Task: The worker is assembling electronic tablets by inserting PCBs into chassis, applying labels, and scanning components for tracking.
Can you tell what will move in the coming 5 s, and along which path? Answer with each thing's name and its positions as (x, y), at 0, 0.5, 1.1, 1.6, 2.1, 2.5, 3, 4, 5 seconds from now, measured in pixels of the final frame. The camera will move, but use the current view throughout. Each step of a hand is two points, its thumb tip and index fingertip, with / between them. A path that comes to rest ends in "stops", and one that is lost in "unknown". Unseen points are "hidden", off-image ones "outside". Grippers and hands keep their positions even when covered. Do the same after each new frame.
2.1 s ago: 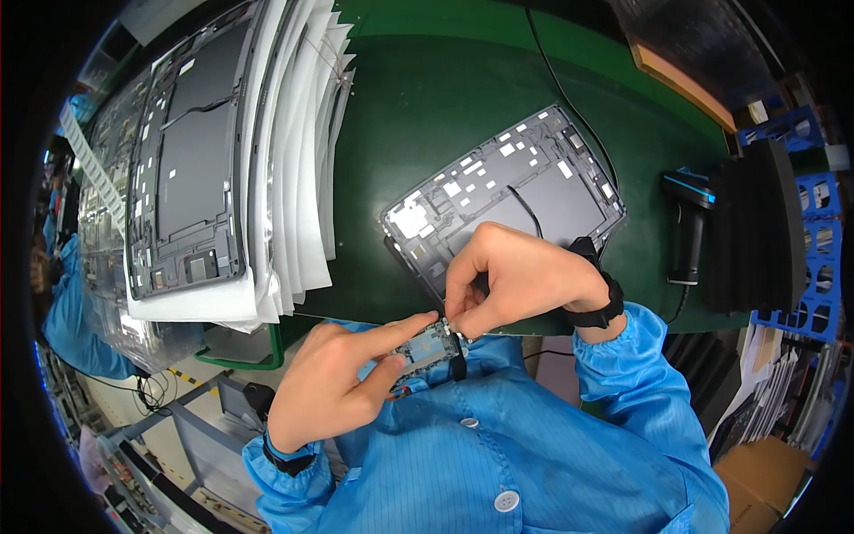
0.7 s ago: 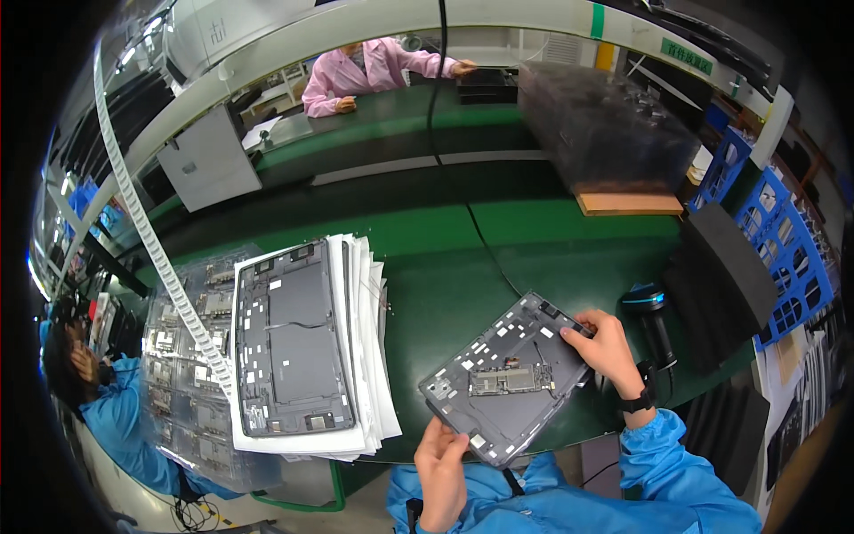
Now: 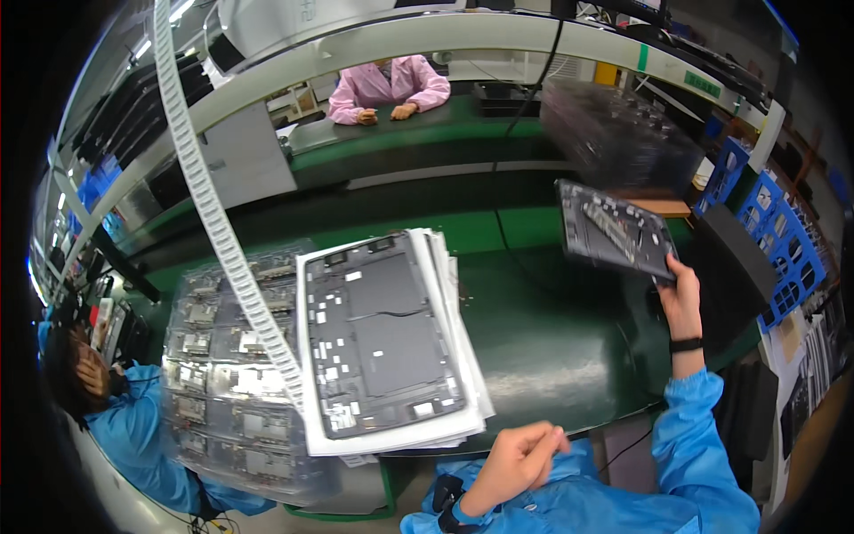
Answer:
gray tablet chassis: (617, 230) (525, 200) (493, 213) stops
gray tablet chassis: (380, 334) (380, 334) (380, 334) (380, 334) (380, 334) (380, 334) (380, 334) (375, 341) (555, 351)
circuit board: (611, 230) (523, 198) (463, 206) stops
black and blue barcode scanner: (673, 302) (673, 302) (673, 302) (673, 302) (673, 302) (673, 302) (673, 302) (673, 302) (688, 344)
long white strip of barcode labels: (213, 220) (213, 220) (213, 220) (213, 220) (204, 291) (242, 316) (192, 293) (481, 206) (481, 206)
black foam pad: (600, 260) (519, 219) (474, 252) (474, 252) (474, 252) (474, 252) (474, 252) (474, 252) hidden
small barcode label: hidden hidden hidden hidden hidden hidden (334, 489) hidden (704, 294)
left hand: (554, 430)/(560, 433) (477, 482)/(459, 500) (415, 527)/(407, 523) (288, 413)/(267, 394) (277, 400)/(255, 391) (323, 497)/(304, 493) (333, 495)/(325, 489) (389, 446)/(385, 441) (517, 371)/(517, 361)
right hand: (666, 253)/(661, 250) (569, 202)/(576, 203) (671, 308)/(653, 355) (562, 353)/(558, 383) (343, 468)/(345, 460) (341, 485)/(343, 484) (346, 501)/(335, 485) (680, 325)/(704, 275) (683, 365)/(710, 299)

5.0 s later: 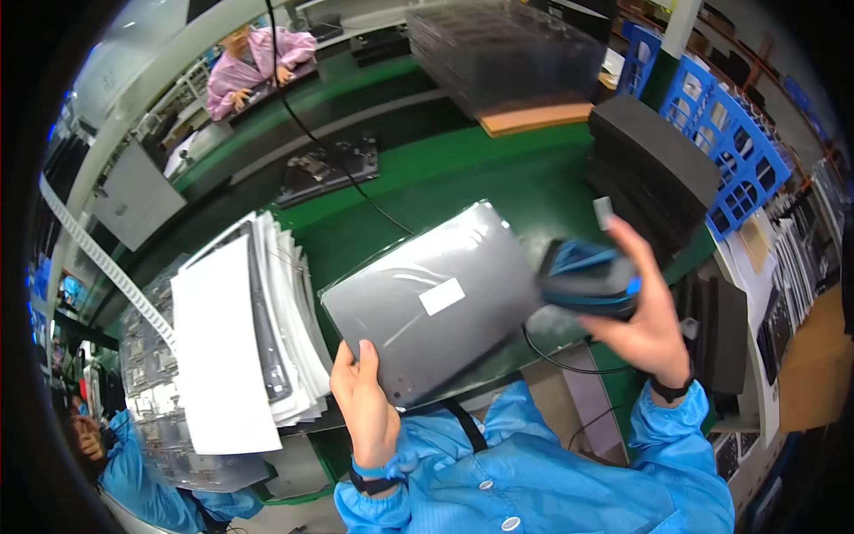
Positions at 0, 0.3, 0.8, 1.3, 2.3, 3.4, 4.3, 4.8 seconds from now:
gray tablet chassis: (430, 304) (431, 319) (433, 311) (433, 314) (439, 305) (412, 281) (429, 299) (429, 299)
black and blue barcode scanner: (590, 280) (546, 300) (575, 251) (575, 251) (562, 275) (586, 235) (556, 223) (542, 235)
white separator sheet: (224, 347) (224, 347) (224, 347) (224, 347) (224, 347) (224, 347) (338, 472) hidden
small barcode label: (603, 211) (560, 244) (496, 290) (448, 323) (454, 313) hidden hidden hidden
left hand: (364, 339)/(371, 326) (376, 343)/(385, 341) (373, 340)/(380, 330) (376, 343)/(382, 332) (376, 338)/(382, 328) (467, 368)/(440, 332) (320, 472)/(311, 462) (233, 508)/(241, 512)
right hand: (588, 309)/(615, 216) (556, 326)/(564, 247) (509, 287)/(514, 281) (454, 320)/(458, 329) (560, 312)/(558, 298) (575, 258)/(578, 256) (547, 242)/(556, 242) (541, 251)/(546, 254)

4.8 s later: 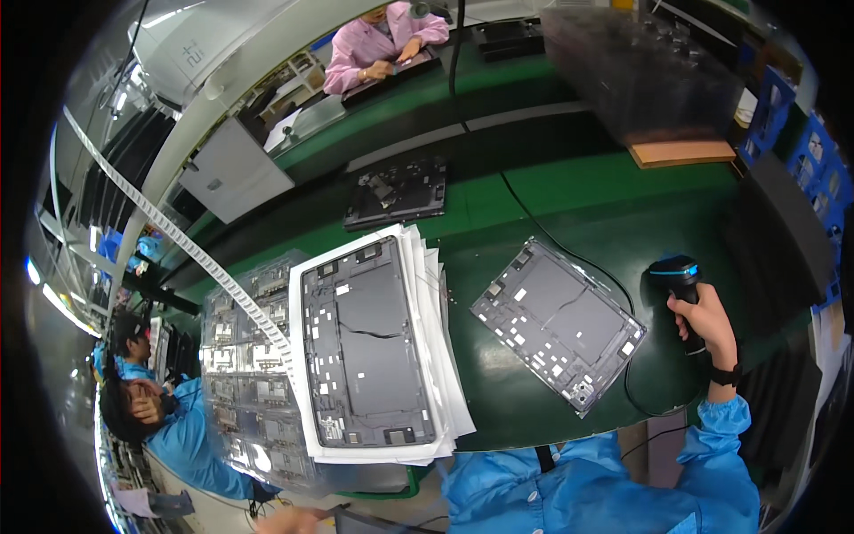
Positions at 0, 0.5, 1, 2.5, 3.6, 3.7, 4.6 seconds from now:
gray tablet chassis: (558, 324) (558, 324) (558, 324) (558, 324) (558, 324) (558, 324) (547, 457)
circuit board: hidden (255, 352) (216, 357) (513, 309) (578, 346) (578, 350) (549, 467)
black and blue barcode scanner: (678, 286) (682, 283) (695, 306) (704, 280) stops
black foam pad: (787, 220) hidden hidden (794, 220) (745, 455) (718, 443) (615, 320)
left hand: (314, 518)/(319, 519) (275, 354)/(252, 357) (191, 379)/(212, 382) (476, 315)/(467, 309) (598, 388)/(591, 376) (586, 392)/(577, 375) (462, 481)/(472, 472)
right hand: (672, 301)/(675, 304) (678, 298)/(680, 300) (667, 333)/(682, 307) (802, 274)/(811, 236) (765, 405)/(777, 389) (720, 420)/(734, 400) (686, 353)/(701, 310)

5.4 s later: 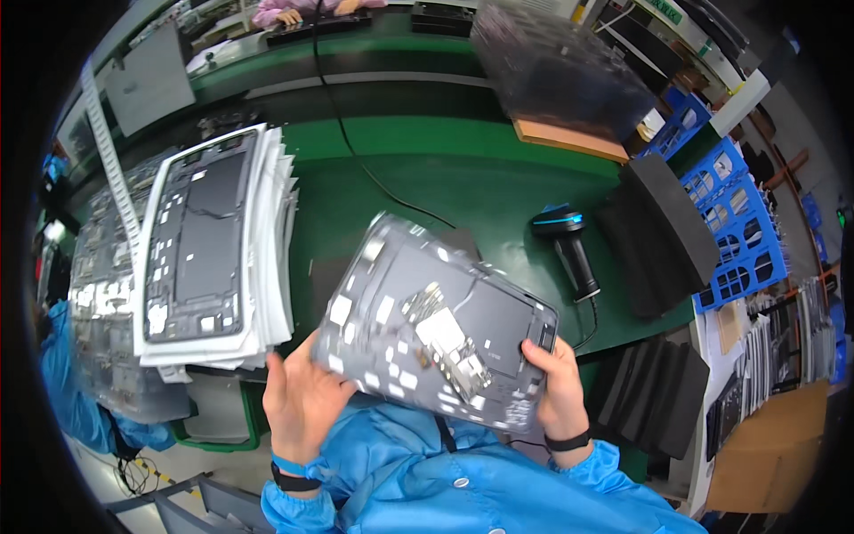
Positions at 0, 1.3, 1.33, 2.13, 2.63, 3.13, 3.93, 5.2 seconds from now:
gray tablet chassis: (438, 324) (414, 311) stops
circuit board: (447, 342) (408, 312) (408, 311) (385, 329) (326, 282) (322, 271) (312, 306) (321, 305)
left hand: (266, 352)/(335, 319) (336, 369)/(321, 366) (341, 359)/(326, 351) (347, 348)/(344, 331) (340, 331)/(343, 330) (345, 311)/(341, 316) (336, 352)/(337, 348) (352, 354)/(339, 340)
right hand: (518, 346)/(508, 326) (416, 329)/(424, 289) (417, 330)/(424, 291) (394, 334)/(376, 315) (377, 317)/(384, 296) (342, 342)/(342, 325) (375, 357)/(371, 356) (377, 351)/(383, 344)

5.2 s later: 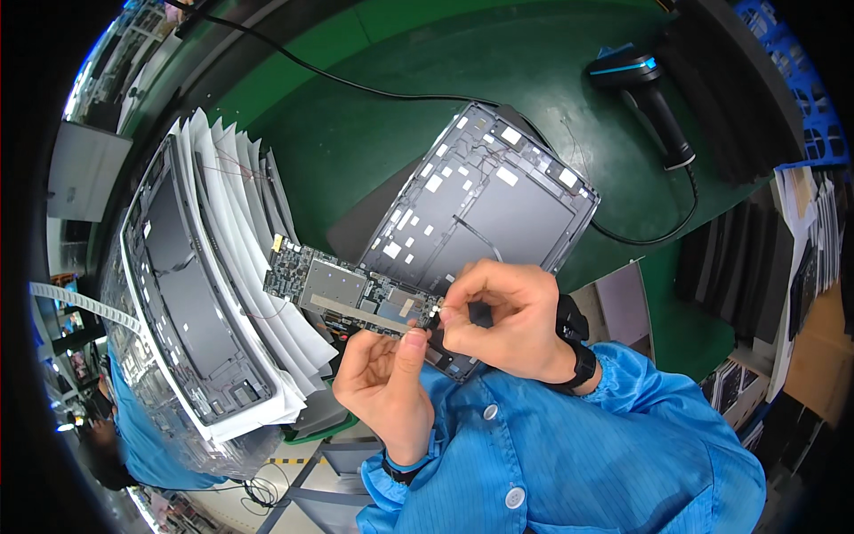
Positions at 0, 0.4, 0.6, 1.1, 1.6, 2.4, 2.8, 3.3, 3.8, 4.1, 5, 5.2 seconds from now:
gray tablet chassis: (480, 227) (480, 227) (480, 227) (480, 227) (480, 227) (480, 227) (472, 242) (488, 220) (559, 32) outside (269, 26) (269, 26)
circuit board: (354, 290) (353, 286) (350, 285) (369, 272) (373, 267) (400, 242) (424, 209) (443, 175) (525, 24) (466, 8) (263, 14) (263, 14)
long white strip of barcode labels: (83, 302) (83, 302) (83, 302) (83, 302) (83, 302) (83, 302) (83, 302) (83, 302) (83, 302) (83, 302) (101, 344) (120, 383)
left hand: (415, 333)/(394, 321) (413, 324)/(406, 323) (409, 319)/(407, 320) (406, 316)/(411, 324) (406, 314)/(411, 316) (414, 309)/(415, 310) (400, 338)/(372, 308) (435, 324)/(375, 284) (457, 343)/(388, 254) (239, 460)/(241, 450) (288, 454)/(274, 447) (288, 448)/(260, 433)
right hand: (445, 319)/(450, 310) (447, 313)/(452, 305) (440, 311)/(442, 303) (443, 313)/(442, 298) (442, 319)/(441, 305) (469, 314)/(469, 299) (597, 189)/(604, 167) (597, 184)/(603, 155) (646, 38)/(626, 24) outside (374, 47)/(377, 47) (297, 458)/(281, 452)

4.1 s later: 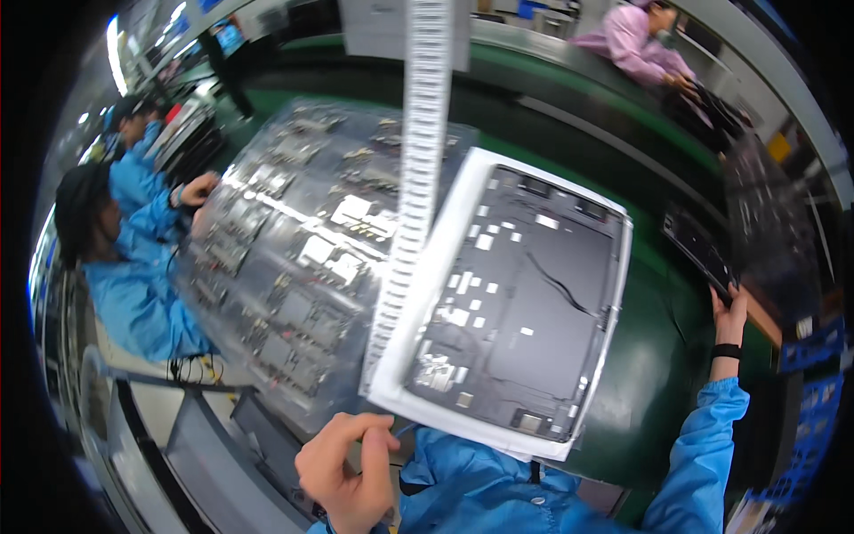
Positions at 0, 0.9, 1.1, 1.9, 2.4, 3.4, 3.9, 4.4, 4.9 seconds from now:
gray tablet chassis: (701, 254) (678, 233) stops
gray tablet chassis: (518, 300) (518, 300) (518, 300) (518, 300) (506, 331) (628, 407) (636, 405) (635, 389) (654, 385)
circuit board: (708, 312) (679, 216) stops
black and blue barcode scanner: (723, 416) (723, 416) (723, 416) (723, 416) (723, 416) (723, 416) (723, 416) (722, 404) (676, 462)
long white strip of barcode labels: (420, 174) (373, 164) (368, 233) (321, 244) (637, 102) stops
small barcode label: hidden hidden hidden (537, 470) (662, 437) (706, 446) (679, 429) (671, 396) (692, 386)
left hand: (368, 428)/(382, 423) (364, 441)/(354, 424) (406, 451)/(402, 421) (377, 461)/(370, 426) (441, 427)/(447, 437) (613, 426)/(609, 376) (626, 427)/(621, 386) (628, 404)/(624, 367) (643, 403)/(631, 399)
right hand: (731, 282)/(729, 277) (700, 327)/(697, 324) (508, 484)/(513, 475) (552, 467)/(555, 462) (668, 444)/(664, 442) (716, 450)/(708, 446) (689, 432)/(679, 430) (720, 420)/(737, 426) (659, 488)/(674, 461)

